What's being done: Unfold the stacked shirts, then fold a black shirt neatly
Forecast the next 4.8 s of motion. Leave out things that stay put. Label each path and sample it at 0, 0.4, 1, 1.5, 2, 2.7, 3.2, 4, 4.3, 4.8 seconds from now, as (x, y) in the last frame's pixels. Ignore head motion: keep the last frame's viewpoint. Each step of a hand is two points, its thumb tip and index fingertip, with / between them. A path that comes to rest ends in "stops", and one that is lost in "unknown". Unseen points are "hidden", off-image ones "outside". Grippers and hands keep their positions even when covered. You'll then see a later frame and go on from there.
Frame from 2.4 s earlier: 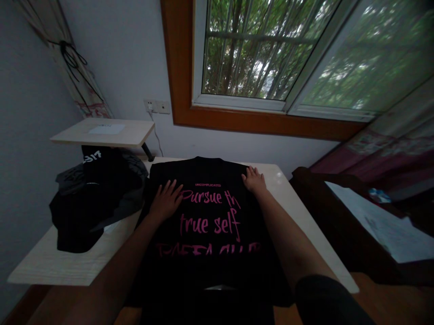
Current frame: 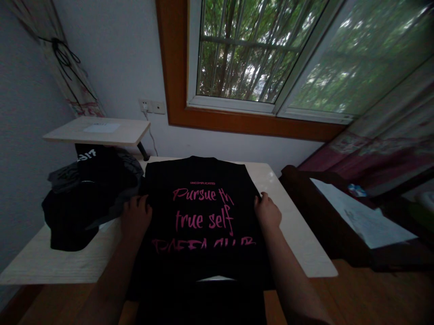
black T-shirt with pink lettering: (203, 220) (204, 221) (204, 221) (212, 229) (218, 234) stops
left hand: (148, 205)/(147, 196) (144, 211)/(141, 203) (142, 221)/(142, 211) (151, 230)/(152, 222) (150, 216)/(154, 204) (141, 197)/(141, 196) (153, 198)/(154, 191) (154, 212)/(162, 203) stops
right hand: (257, 197)/(263, 195) (259, 202)/(263, 196) (262, 208)/(264, 201) (271, 210)/(274, 202) (277, 206)/(276, 196) (195, 200)/(189, 195) (164, 187)/(162, 181) (192, 193)/(191, 185) (193, 197)/(193, 186) (172, 225)/(174, 213)

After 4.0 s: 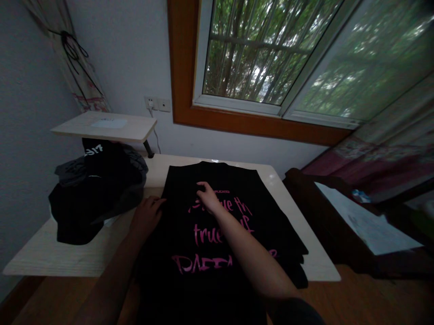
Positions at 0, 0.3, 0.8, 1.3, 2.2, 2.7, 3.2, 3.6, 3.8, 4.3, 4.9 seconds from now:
left hand: (159, 210)/(166, 200) (157, 211)/(167, 199) (159, 210)/(168, 201) (157, 212)/(170, 201) (166, 207)/(171, 200) (186, 181)/(183, 172) (187, 180)/(187, 170) (191, 198)/(192, 186) (192, 199)/(192, 186) (190, 213)/(194, 199) (171, 222)/(180, 216)
right hand: (197, 192)/(196, 184) (197, 196)/(197, 186) (177, 223)/(179, 212) (178, 221)/(182, 219) (204, 192)/(202, 186) (205, 192)/(202, 186) (208, 191)/(207, 185) (208, 191)/(206, 188) (208, 191)/(206, 189) (208, 191)/(206, 189) (209, 196)/(204, 189)

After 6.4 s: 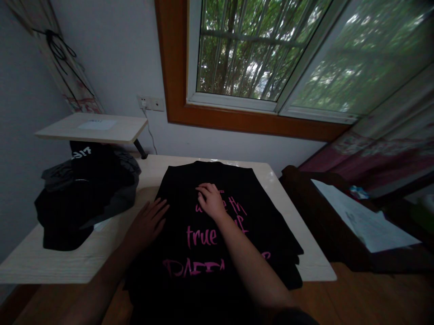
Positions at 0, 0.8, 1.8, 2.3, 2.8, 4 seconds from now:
black T-shirt with pink lettering: (214, 237) (214, 236) (213, 237) (215, 237) (213, 231) (204, 202)
left hand: (163, 220)/(170, 207) (176, 216)/(180, 207) (177, 183)/(178, 173) (161, 193)/(158, 192) (158, 189)/(155, 190) (156, 178)/(156, 171)
right hand: (201, 194)/(195, 189) (195, 200)/(190, 193) (203, 196)/(197, 194) (263, 195)/(266, 188) (260, 196)/(257, 188) (253, 183)/(253, 177)

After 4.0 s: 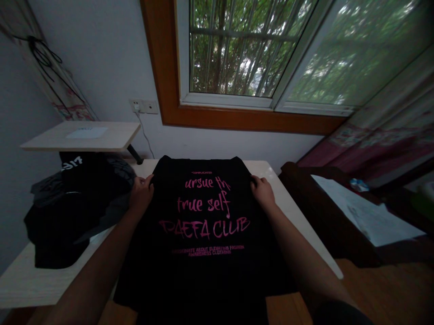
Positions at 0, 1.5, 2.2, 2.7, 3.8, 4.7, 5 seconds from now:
black T-shirt with pink lettering: (203, 205) (201, 192) (200, 190) (198, 181) (198, 183) (197, 188) (197, 187)
left hand: (152, 184)/(152, 177) (151, 190)/(158, 179) (153, 187)/(157, 177) (152, 177)/(156, 170) (139, 229)/(145, 225) (125, 261)/(119, 265) (130, 252)/(125, 257)
right hand: (252, 183)/(252, 176) (251, 186)/(249, 179) (250, 184)/(249, 177) (245, 175)/(245, 169) (262, 211)/(261, 203) (264, 219)/(267, 207) (270, 231)/(271, 215)

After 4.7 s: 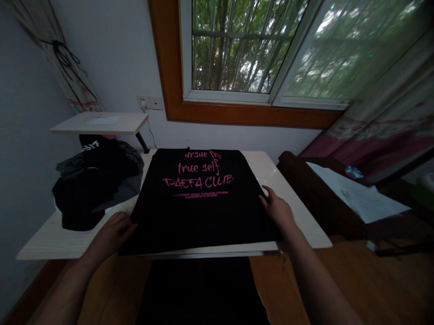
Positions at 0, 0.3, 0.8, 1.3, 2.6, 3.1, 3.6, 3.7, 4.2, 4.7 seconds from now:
left hand: (136, 226)/(131, 230) (141, 219)/(136, 225) (143, 219)/(138, 226) (190, 188)/(191, 177) (151, 190)/(153, 182) (148, 187)/(146, 181) (146, 188)/(144, 183) stops
right hand: (260, 197)/(263, 187) (265, 206)/(267, 193) (271, 210)/(273, 200) (208, 184)/(208, 174) (259, 188)/(258, 182) stops

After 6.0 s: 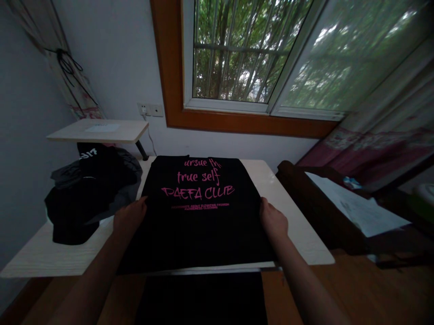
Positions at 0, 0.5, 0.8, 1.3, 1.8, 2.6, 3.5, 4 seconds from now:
black T-shirt with pink lettering: (199, 178) (199, 182) (198, 186) (199, 186) (199, 200) (199, 207) (202, 224) (203, 225)
left hand: (144, 204)/(145, 198) (136, 218)/(142, 206) (133, 224)/(138, 211) (143, 201)/(143, 193) unknown
right hand: (262, 207)/(263, 202) (267, 219)/(266, 212) (269, 223)/(266, 213) (255, 198)/(254, 187) (266, 218)/(262, 207) (253, 199)/(256, 188) (265, 201)/(266, 197) (256, 195)/(261, 199)

